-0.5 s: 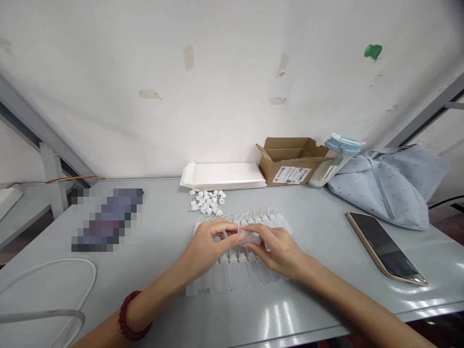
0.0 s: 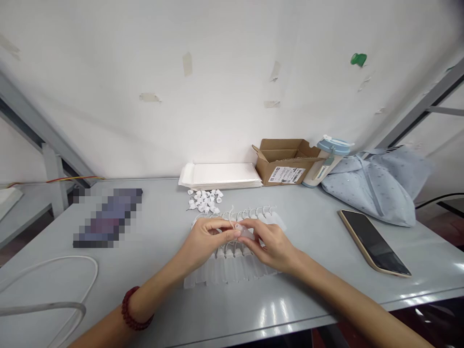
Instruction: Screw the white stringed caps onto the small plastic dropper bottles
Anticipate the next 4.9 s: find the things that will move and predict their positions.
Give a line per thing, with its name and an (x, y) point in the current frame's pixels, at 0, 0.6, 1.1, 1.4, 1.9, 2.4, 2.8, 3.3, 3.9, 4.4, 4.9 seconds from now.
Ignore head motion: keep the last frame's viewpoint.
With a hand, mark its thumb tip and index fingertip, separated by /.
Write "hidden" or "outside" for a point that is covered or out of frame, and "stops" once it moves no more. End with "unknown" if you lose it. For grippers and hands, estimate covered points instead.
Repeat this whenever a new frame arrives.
small translucent dropper bottle: (246, 232) (251, 223) (247, 225) (246, 221) (245, 222) (239, 224) (239, 233) (247, 234) (249, 240) (245, 230) (244, 230)
small white cap: hidden hidden hidden hidden (188, 194) (226, 219) (230, 220) (234, 223) (236, 231) (232, 227) (235, 231)
left hand: (240, 231)/(241, 236) (192, 194)/(194, 200) (188, 197)/(197, 192) (193, 196)/(196, 193) (193, 196)/(191, 195) (226, 217)/(224, 213) (231, 220)/(228, 215) (234, 224)/(232, 218) (243, 232)/(243, 232) (238, 228)/(237, 223) (241, 234)/(241, 240)
right hand: (243, 238)/(239, 225) (250, 229)/(248, 219) (248, 231)/(246, 221) (246, 227)/(246, 218) (244, 228)/(242, 219) (241, 231)/(237, 223) (241, 230)/(234, 229) (247, 225)/(246, 223) (247, 227)/(244, 227) (248, 227)/(245, 224) (250, 223)/(247, 227)

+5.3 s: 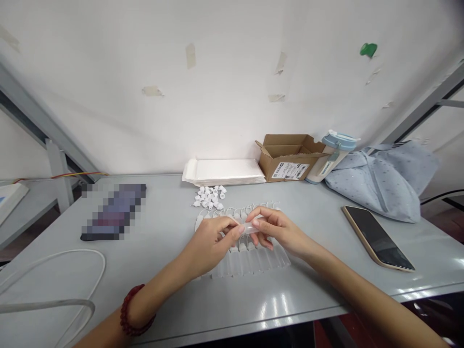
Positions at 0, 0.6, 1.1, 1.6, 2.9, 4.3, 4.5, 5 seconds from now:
small translucent dropper bottle: (249, 227) (248, 225) (251, 222) (254, 222) (251, 233) (272, 186) stops
small translucent dropper bottle: (283, 217) (283, 217) (283, 217) (283, 217) (283, 217) (283, 217) (283, 217) (280, 199)
small white cap: (240, 228) (238, 225) (239, 226) (244, 228) (243, 241) (265, 185) stops
small white cap: hidden hidden hidden hidden hidden (214, 196) (208, 203) (223, 212)
left hand: (244, 229)/(246, 240) (242, 223)/(241, 241) (244, 225)/(242, 241) (248, 226)/(252, 247) (248, 243)/(233, 260) (217, 197)/(213, 198) (212, 205)/(206, 202) (223, 215)/(224, 212)
right hand: (253, 221)/(249, 225) (253, 221)/(249, 223) (253, 220)/(249, 218) (258, 218)/(252, 217) (253, 222)/(254, 231) (281, 198)/(280, 202) (281, 212)/(288, 216) (280, 203)/(282, 204)

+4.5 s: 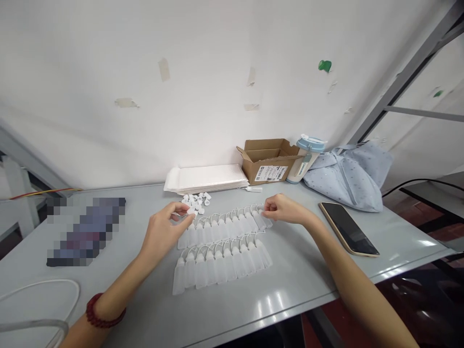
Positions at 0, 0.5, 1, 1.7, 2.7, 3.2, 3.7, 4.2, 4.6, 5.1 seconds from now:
small translucent dropper bottle: (265, 218) (262, 201) (233, 229) (242, 246) (237, 241) (237, 239) (238, 242) (229, 232) stops
small white cap: (191, 212) (205, 220) (217, 226) (225, 245) (225, 241) (225, 239) (226, 242) (216, 233) (216, 238) (217, 238)
left hand: (194, 213)/(189, 211) (206, 222)/(207, 220) (218, 230)/(220, 225) (226, 246)/(229, 247) (224, 238)/(224, 260) (226, 240)/(227, 254) (229, 244)/(230, 255) (221, 232)/(222, 245) (219, 229)/(221, 254) (225, 241)/(220, 243)
right hand: (264, 214)/(270, 218) (262, 206)/(265, 206) (234, 231)/(226, 229) (234, 240)/(232, 253) (233, 228)/(233, 234) (234, 226)/(233, 233) (232, 229)/(232, 235) (235, 229)/(228, 229) stops

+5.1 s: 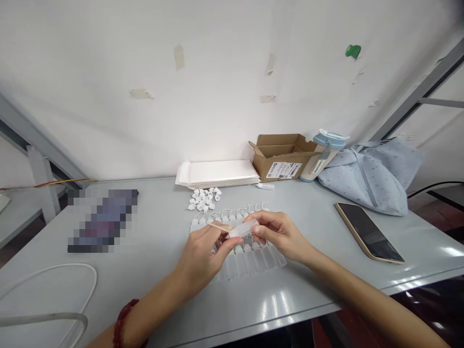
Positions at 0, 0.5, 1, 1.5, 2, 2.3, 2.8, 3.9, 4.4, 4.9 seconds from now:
small translucent dropper bottle: (245, 229) (246, 227) (244, 228) (261, 204) (261, 189) stops
small translucent dropper bottle: (268, 214) (268, 214) (268, 214) (268, 214) (268, 214) (268, 214) (268, 214) (258, 210) (250, 242) (246, 234)
small white cap: (232, 234) (236, 232) (232, 234) (247, 204) (254, 189) stops
small white cap: hidden hidden hidden hidden hidden (212, 205) (211, 200) (223, 217) (235, 230) (236, 233)
left hand: (239, 237)/(234, 239) (237, 230)/(237, 255) (237, 237)/(232, 254) (209, 210)/(212, 207) (213, 206)/(215, 203) (213, 206)/(215, 206) (212, 201)/(213, 199) (224, 220)/(224, 219) (234, 229)/(239, 227) (237, 231)/(239, 238)
right hand: (251, 227)/(244, 227) (252, 224)/(243, 227) (252, 223)/(247, 231) (258, 202)/(256, 205) (265, 190)/(263, 187) (266, 192)/(264, 188) (266, 209)/(268, 205) (258, 208)/(260, 215) (247, 236)/(251, 247) (248, 226)/(249, 233)

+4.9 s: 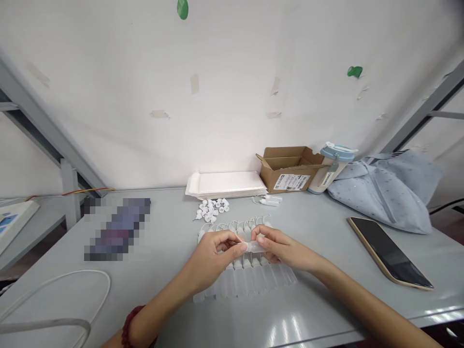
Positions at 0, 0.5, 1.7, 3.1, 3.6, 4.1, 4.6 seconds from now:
left hand: (246, 244)/(247, 252) (244, 241)/(246, 249) (245, 243)/(247, 250) (245, 245)/(247, 263) (248, 248)/(244, 270) (246, 246)/(242, 268) (245, 255)/(230, 271)
right hand: (257, 239)/(257, 247) (252, 246)/(262, 256) (253, 243)/(258, 247) (254, 245)/(253, 249) (256, 246)/(255, 256) (258, 241)/(257, 252) (254, 242)/(258, 257)

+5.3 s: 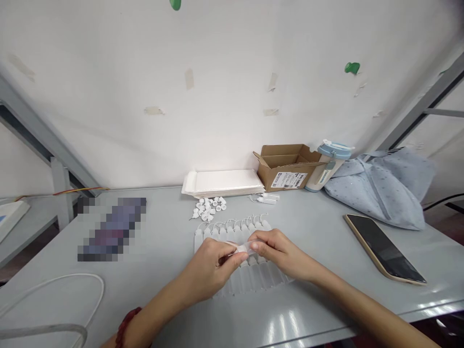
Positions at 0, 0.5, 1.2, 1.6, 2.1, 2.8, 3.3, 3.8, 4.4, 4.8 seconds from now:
small translucent dropper bottle: (250, 247) (267, 201) stops
small white cap: (241, 250) (260, 200) stops
small white cap: hidden hidden hidden (204, 203) (197, 207) (186, 221) (187, 225) (187, 229) hidden hidden
left hand: (245, 252)/(223, 270) (212, 216)/(211, 222) (214, 213)/(212, 214) (208, 202)/(205, 202) (199, 204)/(196, 203) (193, 229)/(194, 232) (200, 232)/(202, 229) (199, 249)/(202, 226) (201, 254)/(202, 229) (199, 251)/(201, 232)
right hand: (249, 242)/(256, 258) (273, 202)/(268, 207) (268, 205)/(263, 201) (268, 202)/(264, 199) unknown

